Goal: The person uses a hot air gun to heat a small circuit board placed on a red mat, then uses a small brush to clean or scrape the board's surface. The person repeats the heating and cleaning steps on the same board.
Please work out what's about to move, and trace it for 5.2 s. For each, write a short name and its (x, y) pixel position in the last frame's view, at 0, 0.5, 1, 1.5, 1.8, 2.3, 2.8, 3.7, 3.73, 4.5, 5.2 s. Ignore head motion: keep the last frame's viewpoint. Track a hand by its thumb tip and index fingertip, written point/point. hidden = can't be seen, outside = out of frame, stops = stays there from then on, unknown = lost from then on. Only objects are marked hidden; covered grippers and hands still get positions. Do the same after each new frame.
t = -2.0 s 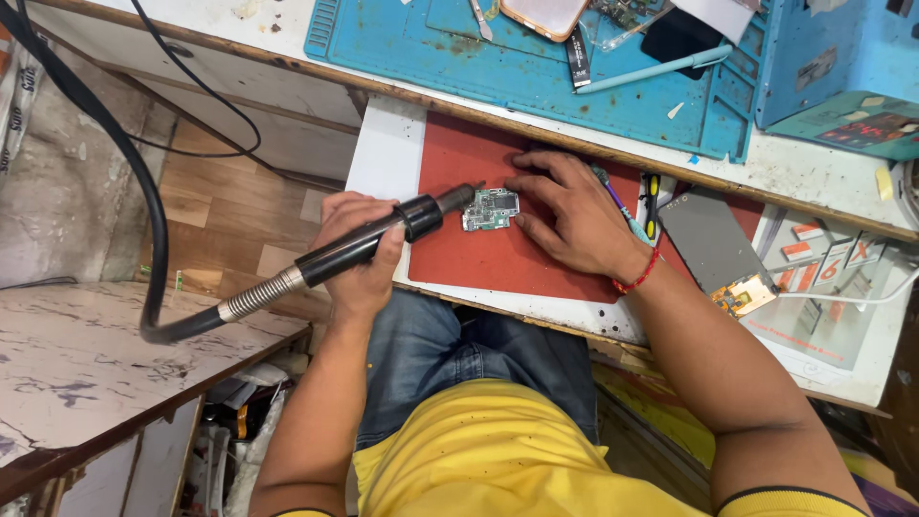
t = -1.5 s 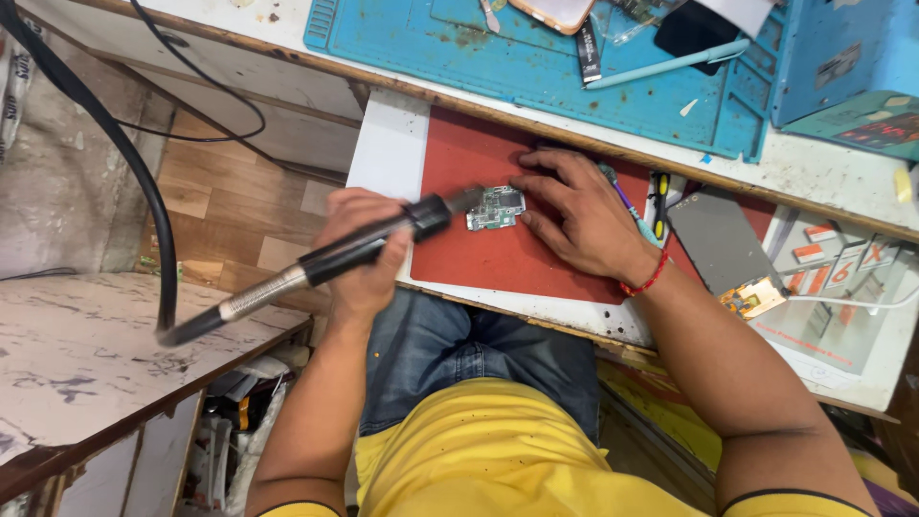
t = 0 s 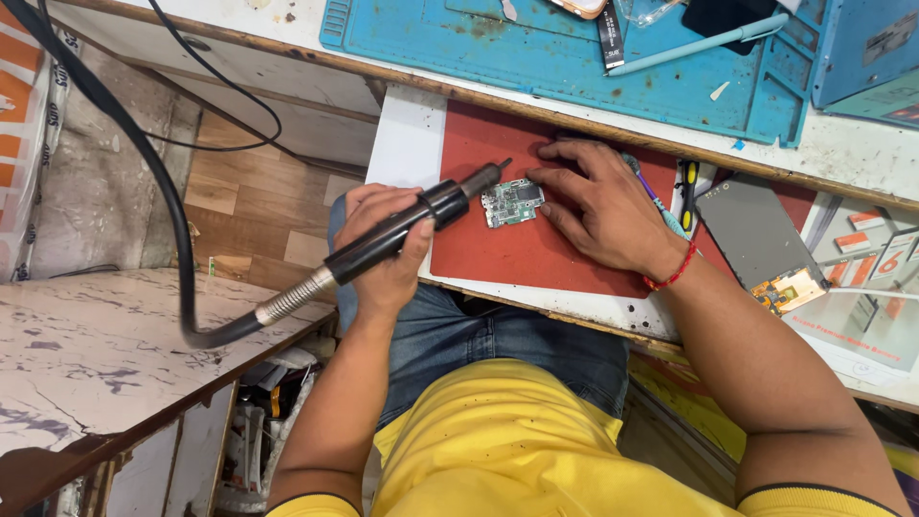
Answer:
black hot air gun: (388, 237) (379, 248) (374, 257) (369, 251) (369, 256) (368, 241) (397, 249) (402, 256) stops
left hand: (438, 229)/(420, 209) (424, 230)/(415, 220) (417, 233)/(407, 221) (402, 222)/(395, 214) (407, 227)/(400, 217) (415, 229)/(407, 216) (443, 237)/(429, 216) (457, 240)/(436, 219) (454, 237)/(432, 217) (456, 250)/(440, 229) (455, 243)/(436, 221)

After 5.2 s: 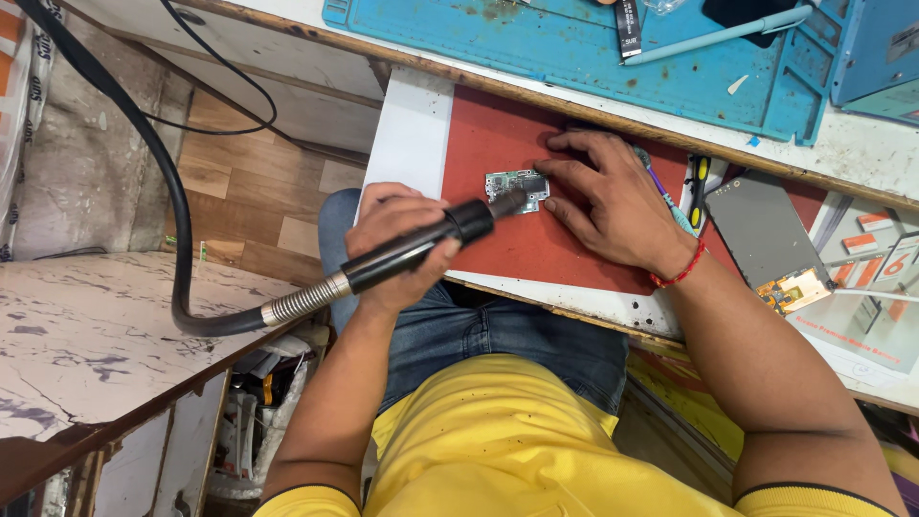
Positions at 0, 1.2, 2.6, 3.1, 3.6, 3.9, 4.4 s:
black hot air gun: (405, 251) (407, 254) (396, 242) (397, 245) (395, 253) (373, 243) (381, 250)
left hand: (457, 236)/(438, 213) (456, 237)/(437, 214) (447, 227)/(430, 207) (453, 234)/(435, 215) (441, 234)/(427, 218) (422, 226)/(411, 213) (433, 237)/(419, 218)
right hand: (549, 205)/(539, 165) (549, 206)/(539, 166) (549, 204)/(539, 165) (549, 204)/(539, 165) (535, 216)/(530, 161) stops

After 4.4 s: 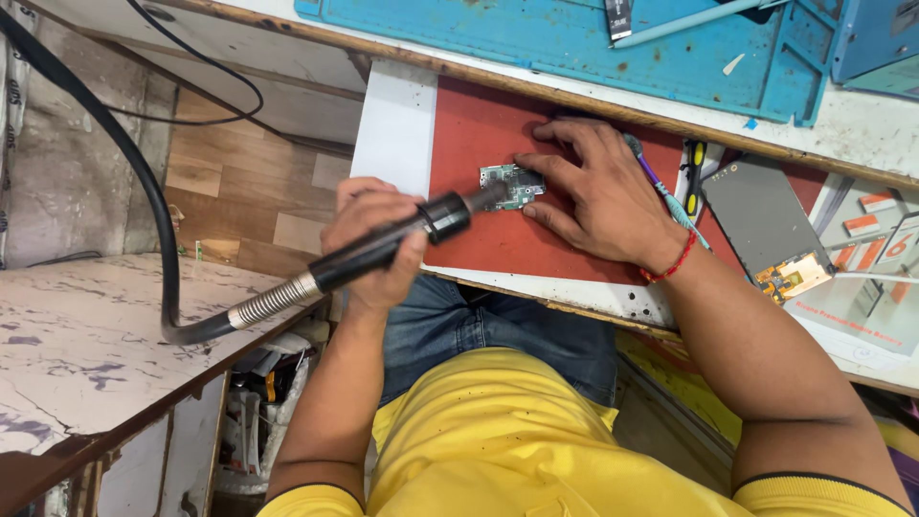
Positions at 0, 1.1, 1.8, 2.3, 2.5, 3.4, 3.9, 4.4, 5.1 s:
black hot air gun: (375, 247) (347, 228) (367, 240) (358, 236) (369, 241) (369, 231) (400, 250) (391, 241) (378, 239)
left hand: (428, 233)/(414, 214) (387, 209)/(379, 195) (408, 214)/(399, 201) (402, 213)/(395, 204) (412, 222)/(404, 209) (419, 218)/(407, 201) (449, 235)/(430, 208) (439, 228)/(423, 207) (431, 227)/(417, 208)
right hand: (534, 213)/(523, 158) (533, 213)/(524, 158) (536, 217)/(523, 162) (537, 217)/(526, 164) (538, 217)/(526, 163) (545, 215)/(533, 156) (554, 204)/(541, 160) stops

